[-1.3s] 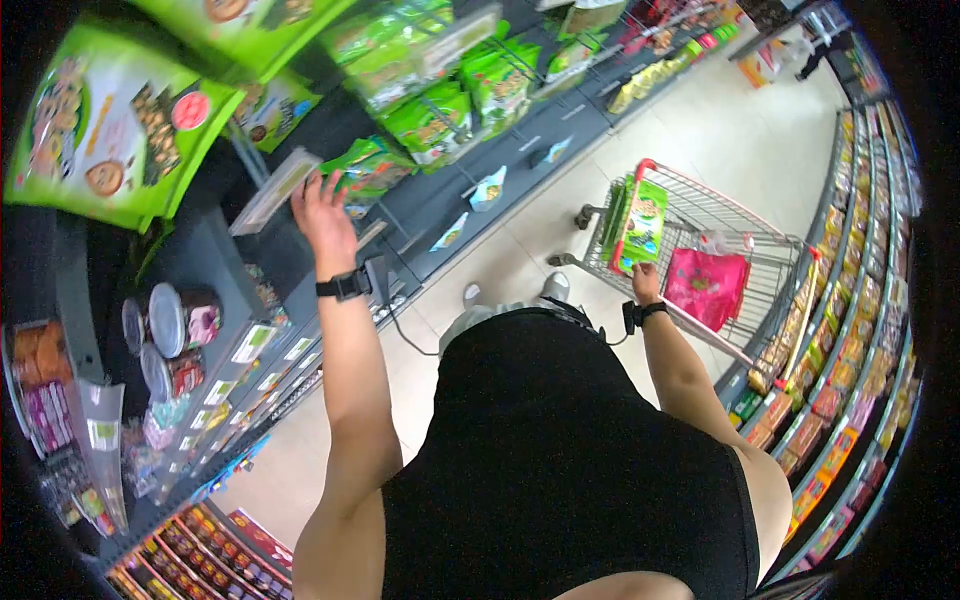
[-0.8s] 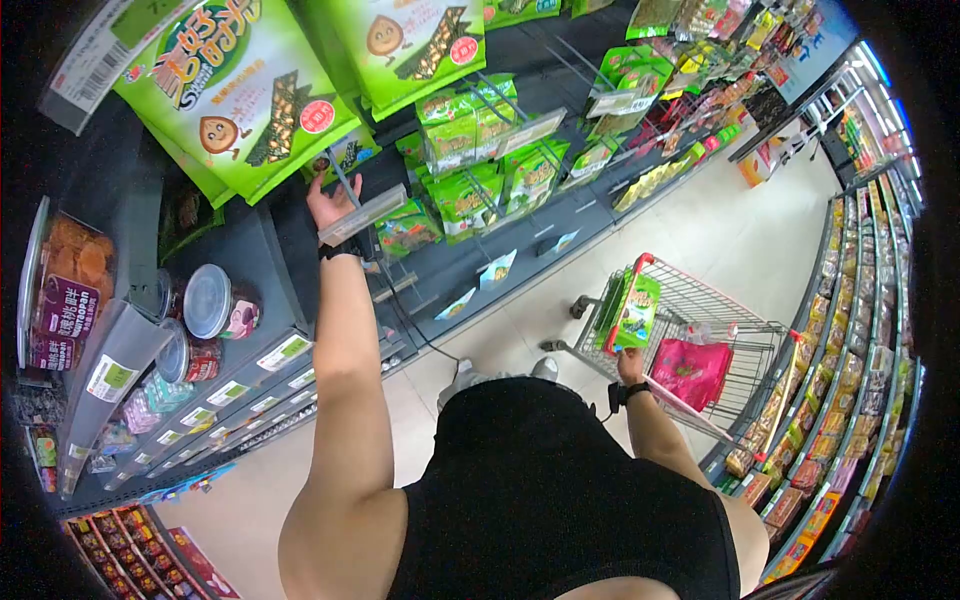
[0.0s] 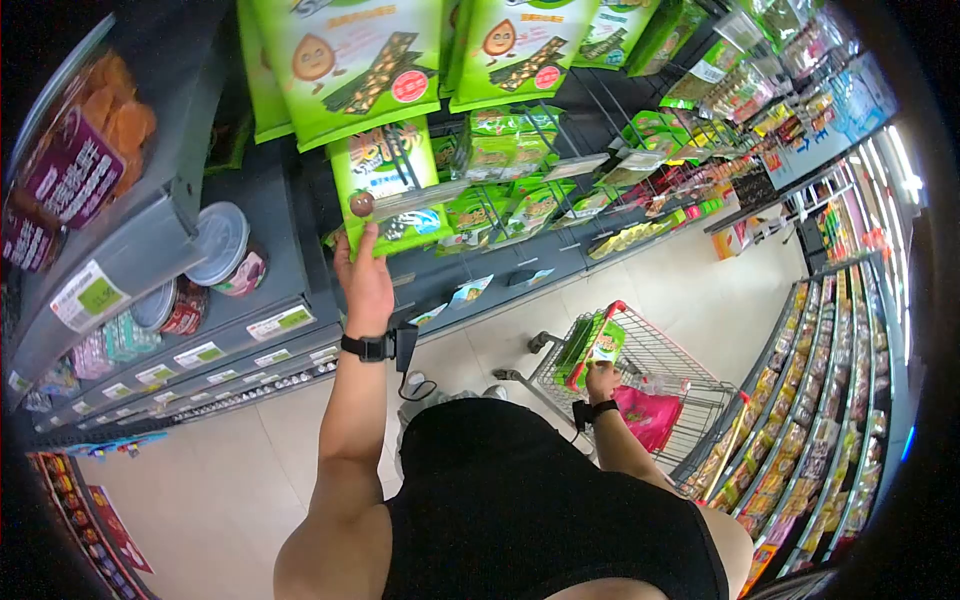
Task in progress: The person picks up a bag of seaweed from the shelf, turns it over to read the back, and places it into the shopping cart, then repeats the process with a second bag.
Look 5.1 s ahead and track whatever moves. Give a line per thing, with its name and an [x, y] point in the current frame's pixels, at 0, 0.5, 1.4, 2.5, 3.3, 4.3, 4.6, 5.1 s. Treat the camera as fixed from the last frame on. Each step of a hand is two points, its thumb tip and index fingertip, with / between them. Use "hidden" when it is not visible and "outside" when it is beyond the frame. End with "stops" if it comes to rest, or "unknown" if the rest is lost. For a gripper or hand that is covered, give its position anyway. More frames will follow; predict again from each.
green seaweed snack bag with coconut picture: [389, 183] [399, 278] [547, 307] [565, 298] [676, 332] [625, 345] [624, 349] [618, 348]
left hand: [371, 226]/[366, 221] [382, 334]/[371, 344] [496, 368]/[477, 323] [502, 332]/[491, 327] [609, 343]/[607, 329] [654, 390]/[652, 375] [648, 393]/[646, 378] [638, 394]/[635, 381]
right hand: [590, 364]/[599, 366] [510, 318]/[508, 314] [564, 328]/[555, 307] [578, 318]/[567, 302] [661, 352]/[634, 329] [614, 346]/[621, 356] [615, 363]/[619, 365] [614, 361]/[612, 366]

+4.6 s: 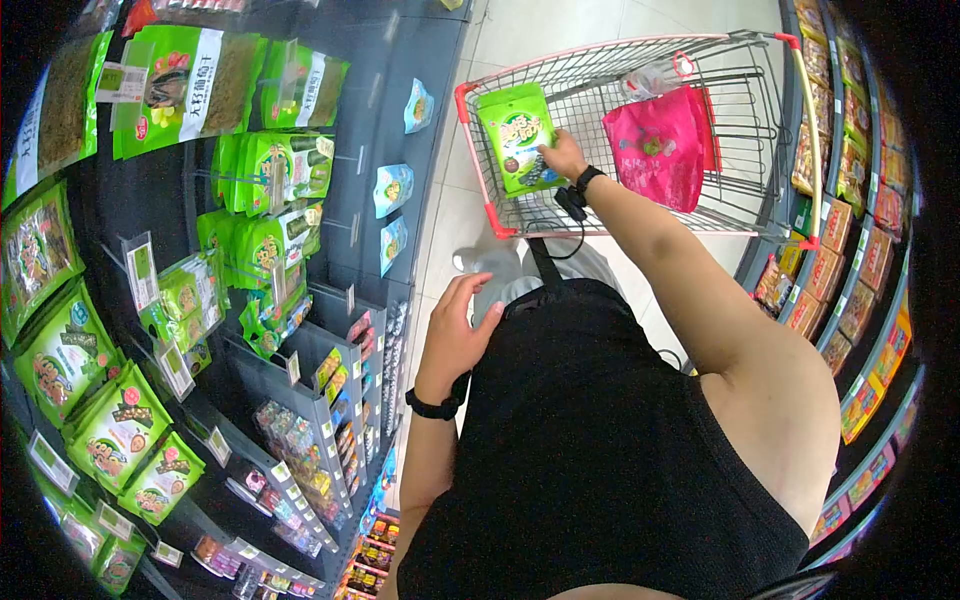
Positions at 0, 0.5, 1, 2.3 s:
green seaweed snack bag with coconut picture: [521, 138] [514, 141] [515, 137] [544, 149]
left hand: [500, 305]/[489, 276] [483, 321]/[472, 298] [476, 337]/[466, 319] [521, 112]/[525, 122]
right hand: [538, 147]/[556, 132] [535, 148]/[549, 142] [521, 149]/[525, 139] [551, 125]/[536, 140]

